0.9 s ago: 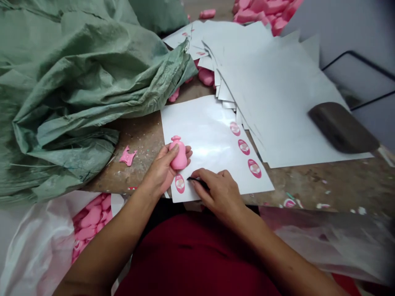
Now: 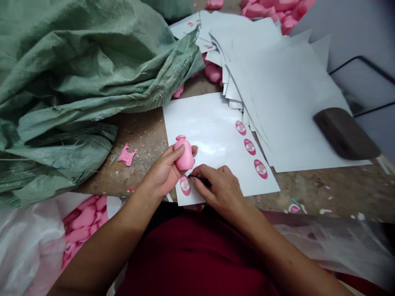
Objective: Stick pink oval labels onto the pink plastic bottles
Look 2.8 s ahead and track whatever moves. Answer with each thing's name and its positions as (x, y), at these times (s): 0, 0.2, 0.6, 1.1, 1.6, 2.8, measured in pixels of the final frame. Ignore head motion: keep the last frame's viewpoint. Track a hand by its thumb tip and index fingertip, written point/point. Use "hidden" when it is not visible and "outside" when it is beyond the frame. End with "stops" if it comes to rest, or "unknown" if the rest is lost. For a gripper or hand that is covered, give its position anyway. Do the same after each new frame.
pink plastic bottle: (183, 155) (183, 153) (184, 152) (206, 176) (206, 173) (193, 164)
pink oval label: (185, 186) (185, 186) (189, 191) (205, 181) (206, 181) (223, 175)
thin black tweezers: (199, 178) (200, 177) (215, 191) hidden hidden hidden
left hand: (184, 146)/(187, 141) (183, 146)/(186, 141) (186, 145)/(188, 142) (193, 151)/(215, 155) (204, 157)/(210, 154) (213, 163)/(198, 149)
right hand: (195, 176)/(194, 179) (197, 176)/(196, 179) (193, 187)/(205, 193) (219, 173)/(221, 180) (223, 171)/(226, 182) (238, 173)/(243, 185)

